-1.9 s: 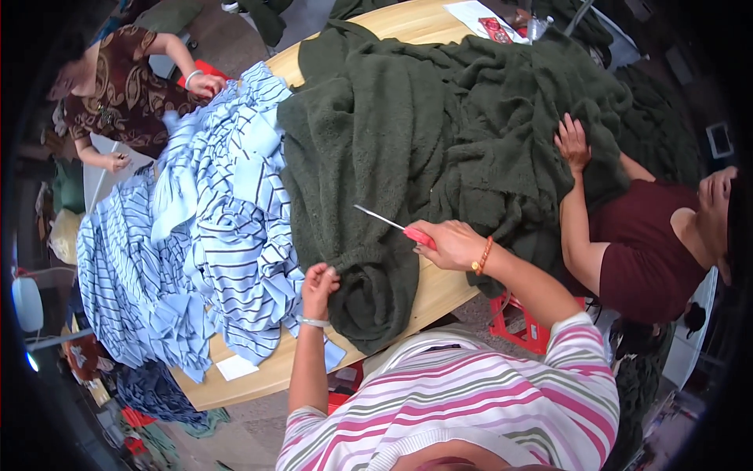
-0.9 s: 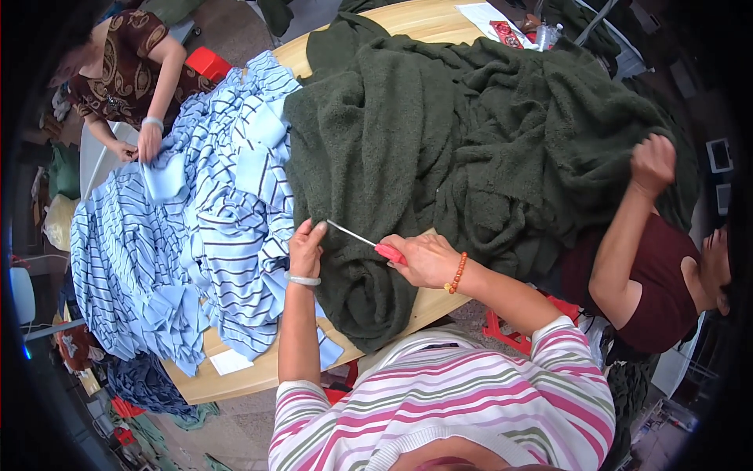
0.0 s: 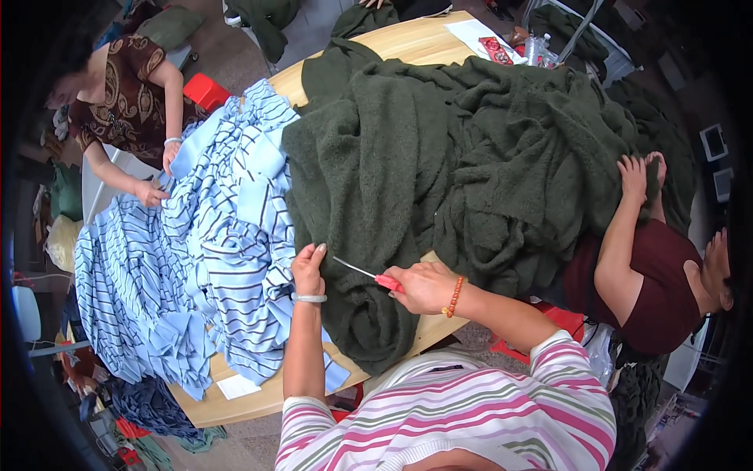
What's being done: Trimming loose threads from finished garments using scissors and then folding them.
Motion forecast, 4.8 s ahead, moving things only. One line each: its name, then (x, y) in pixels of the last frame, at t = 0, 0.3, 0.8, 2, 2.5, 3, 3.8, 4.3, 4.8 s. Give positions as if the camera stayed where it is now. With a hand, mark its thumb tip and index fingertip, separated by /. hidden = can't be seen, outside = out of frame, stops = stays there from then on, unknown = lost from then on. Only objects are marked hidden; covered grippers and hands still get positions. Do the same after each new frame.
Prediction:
red-handled tool with metal tip: (381, 279) (375, 257) (397, 302) (451, 283) (440, 292) (465, 265) (472, 284) (451, 298) (451, 311)
dark green fuzzy cardigan: (359, 218) (359, 222) (360, 229) (364, 246) (362, 243) (372, 238) (368, 213) (367, 224) (363, 233)
left hand: (321, 243)/(320, 242) (306, 211)/(308, 212) (339, 266)/(335, 270) (363, 301)/(363, 282) (349, 335)/(329, 331) (397, 307)/(367, 271) (394, 246)/(386, 225) (390, 268)/(382, 259) (383, 276)/(382, 270)
right hand: (396, 289)/(393, 273) (387, 273)/(386, 257) (412, 310)/(410, 296) (453, 300)/(450, 282) (447, 306)/(441, 289) (468, 282)/(465, 261) (475, 296)/(475, 280) (457, 310)/(456, 293) (460, 323)/(458, 309)

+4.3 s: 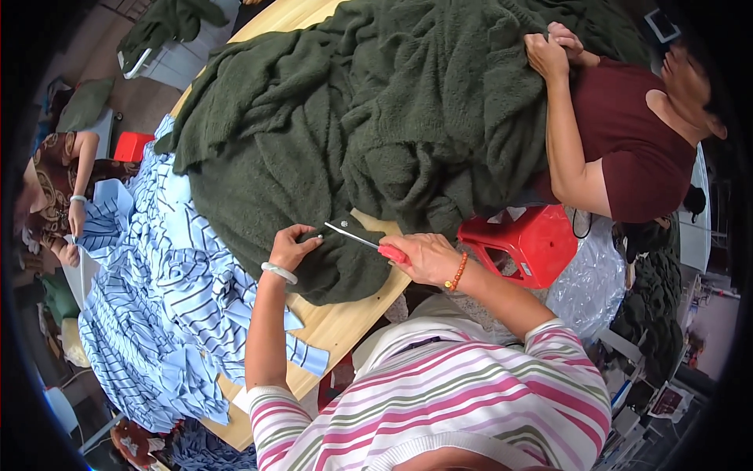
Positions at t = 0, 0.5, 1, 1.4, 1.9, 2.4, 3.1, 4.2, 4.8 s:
red-handled tool with metal tip: (384, 250) (390, 264) (361, 240) (386, 196) (400, 200) (400, 236) (382, 177) (412, 230) (385, 243)
dark green fuzzy cardigan: (288, 206) (286, 216) (281, 211) (291, 207) (290, 210) (283, 204) (276, 185) (284, 190) (231, 282)
left hand: (320, 240)/(313, 234) (317, 250)/(314, 245) (354, 248)/(353, 244) (351, 259)/(345, 249) (345, 252)/(341, 248) (353, 244)/(348, 240) (346, 252)/(340, 246) (284, 247)/(275, 244) (211, 419)/(206, 406)
right hand: (396, 261)/(388, 243) (405, 273)/(399, 259) (374, 260)/(358, 233) (391, 213)/(397, 205) (406, 220)/(403, 201) (412, 254)/(393, 223) (385, 197)/(392, 188) (425, 244)/(425, 233) (401, 252)/(403, 242)

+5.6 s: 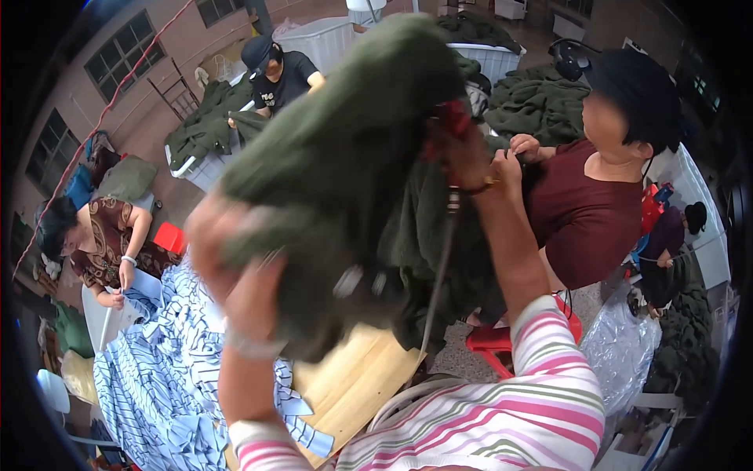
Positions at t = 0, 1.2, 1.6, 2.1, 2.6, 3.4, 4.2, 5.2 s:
red-handled tool with metal tip: (452, 120) (366, 303) (333, 301) (315, 296) (306, 295) (298, 292) (362, 287) (373, 313)
dark green fuzzy cardigan: (347, 177) (414, 184) stops
dark green fuzzy cardigan: hidden (277, 223) (267, 231) (266, 232) (267, 234) (264, 225) (220, 239) (267, 281)
left hand: (271, 247)/(249, 221) (283, 272)/(286, 273) (288, 288)/(291, 291) (274, 280)/(277, 281) (265, 283)/(268, 280) (263, 279)/(270, 277) (155, 370)/(150, 320) (271, 303)/(270, 296)
right hand: (428, 122)/(430, 123) (371, 313)/(366, 297) (337, 310)/(341, 299) (321, 306)/(324, 295) (310, 304)/(316, 296) (301, 302)/(304, 291) (361, 299)/(365, 289) (376, 323)/(375, 312)

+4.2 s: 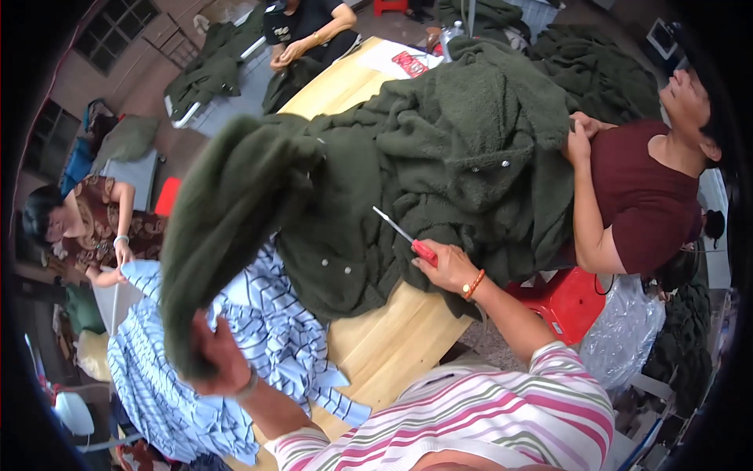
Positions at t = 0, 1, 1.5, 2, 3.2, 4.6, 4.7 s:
red-handled tool with metal tip: (418, 246) (426, 275) (403, 280) (403, 288) (367, 283) (370, 311) (371, 311)
dark green fuzzy cardigan: (247, 194) (300, 236) (291, 255) (295, 239) (296, 242) (293, 260) (293, 260)
left hand: (182, 383)/(165, 321) (306, 262)/(302, 252) (285, 317)/(279, 294) (308, 277)/(294, 276) (318, 272)/(315, 258) (314, 318)/(313, 307) (313, 317)/(312, 307)
right hand: (417, 261)/(420, 248) (430, 287)/(428, 273) (408, 289)/(406, 278) (409, 298)/(406, 286) (378, 292)/(382, 283) (381, 318)/(382, 308) (382, 319)/(381, 309)

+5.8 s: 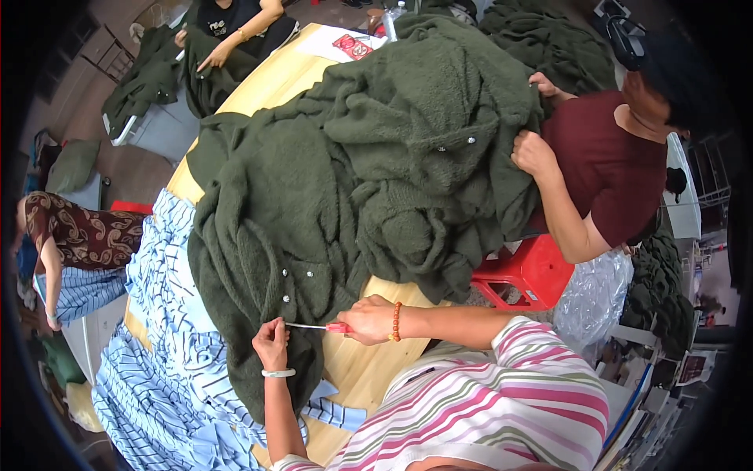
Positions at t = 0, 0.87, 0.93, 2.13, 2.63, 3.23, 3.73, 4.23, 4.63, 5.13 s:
red-handled tool with metal tip: (333, 327) hidden hidden (527, 29) (505, 165) (469, 242) (421, 266) (407, 276) (373, 300) (357, 301)
dark green fuzzy cardigan: (259, 241) (290, 265) (301, 241) (399, 106) (411, 113) stops
dark green fuzzy cardigan: (324, 273) (324, 273) (324, 273) (324, 273) (291, 278) (300, 270) (288, 262) (281, 249) (272, 251) (273, 248)
left hand: (280, 324)/(281, 322) (375, 415)/(373, 418) (377, 394)/(376, 396) (252, 258)/(244, 239) (307, 349)/(282, 328) (288, 342)/(286, 329) (350, 300)/(327, 282) (232, 312)/(228, 308) (269, 264)/(261, 252) (255, 271)/(243, 264)
right hand: (351, 336)/(353, 328) (347, 258)/(316, 247) (349, 257)/(311, 233) (518, 34)/(527, 37) (503, 185)/(497, 155) (470, 258)/(465, 230) (431, 278)/(418, 256) (420, 287)/(405, 265) (387, 307)/(371, 292) (373, 310)/(356, 292)

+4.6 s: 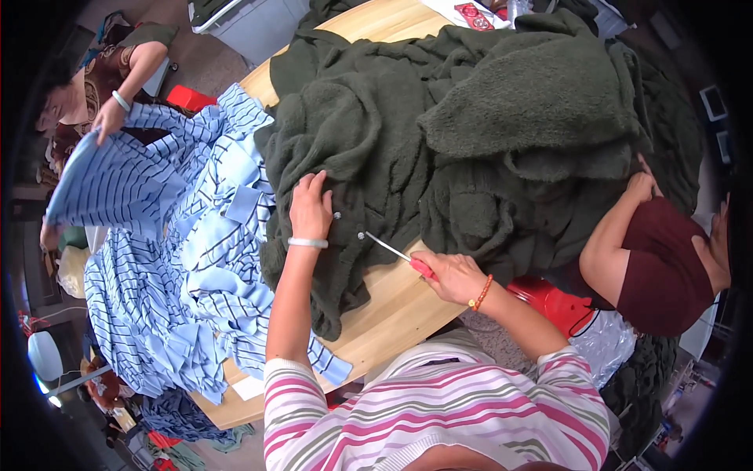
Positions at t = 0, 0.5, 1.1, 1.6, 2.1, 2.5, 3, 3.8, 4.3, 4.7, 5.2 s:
red-handled tool with metal tip: (415, 264) (401, 259) (374, 227) (375, 223) (381, 242) (377, 245) (402, 239) (412, 257) (419, 272) (433, 272) (454, 257)
dark green fuzzy cardigan: (339, 177) (336, 176) (342, 173) (338, 173) (339, 174) (340, 174) (342, 171) (343, 175) (340, 176) (344, 183) (436, 202)
left hand: (326, 189)/(323, 174) (306, 191)/(296, 180) (317, 185)/(317, 184) (314, 194)/(305, 180) (329, 206)/(326, 200) (331, 209)/(329, 206) (345, 220)/(340, 204) (361, 233)/(358, 220) (354, 242)/(350, 230) (330, 302)/(311, 269) (445, 164)/(455, 79)
right hand: (425, 277)/(417, 255) (412, 274)/(404, 250) (386, 240)/(384, 223) (388, 240)/(385, 223) (395, 255)/(397, 243) (390, 261)/(394, 249) (410, 255)/(412, 242) (422, 272)/(420, 257) (429, 287)/(429, 273) (441, 285)/(442, 272) (462, 272)/(461, 255)

